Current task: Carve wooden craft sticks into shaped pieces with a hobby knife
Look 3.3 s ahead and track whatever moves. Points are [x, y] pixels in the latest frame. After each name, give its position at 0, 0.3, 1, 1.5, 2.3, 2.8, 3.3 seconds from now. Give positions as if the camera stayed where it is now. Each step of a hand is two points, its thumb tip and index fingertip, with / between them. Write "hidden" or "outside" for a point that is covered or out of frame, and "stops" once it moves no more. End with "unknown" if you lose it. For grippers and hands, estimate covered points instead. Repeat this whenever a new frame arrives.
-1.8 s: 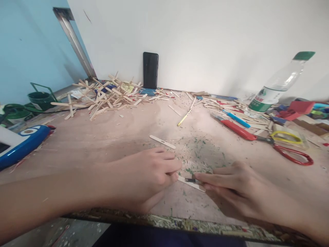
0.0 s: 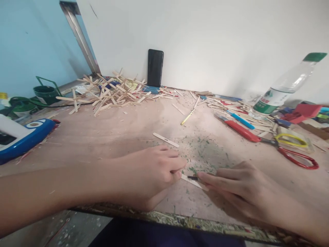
hobby knife with dark blade: [196, 178] [196, 179] [195, 180] [195, 180] [196, 179] [197, 178] [199, 168]
right hand: [208, 184]/[196, 180] [206, 183]/[199, 190] [207, 186]/[194, 181] [206, 187]/[194, 184] [207, 181]/[196, 185] [205, 180]/[194, 184] [208, 171]/[194, 172]

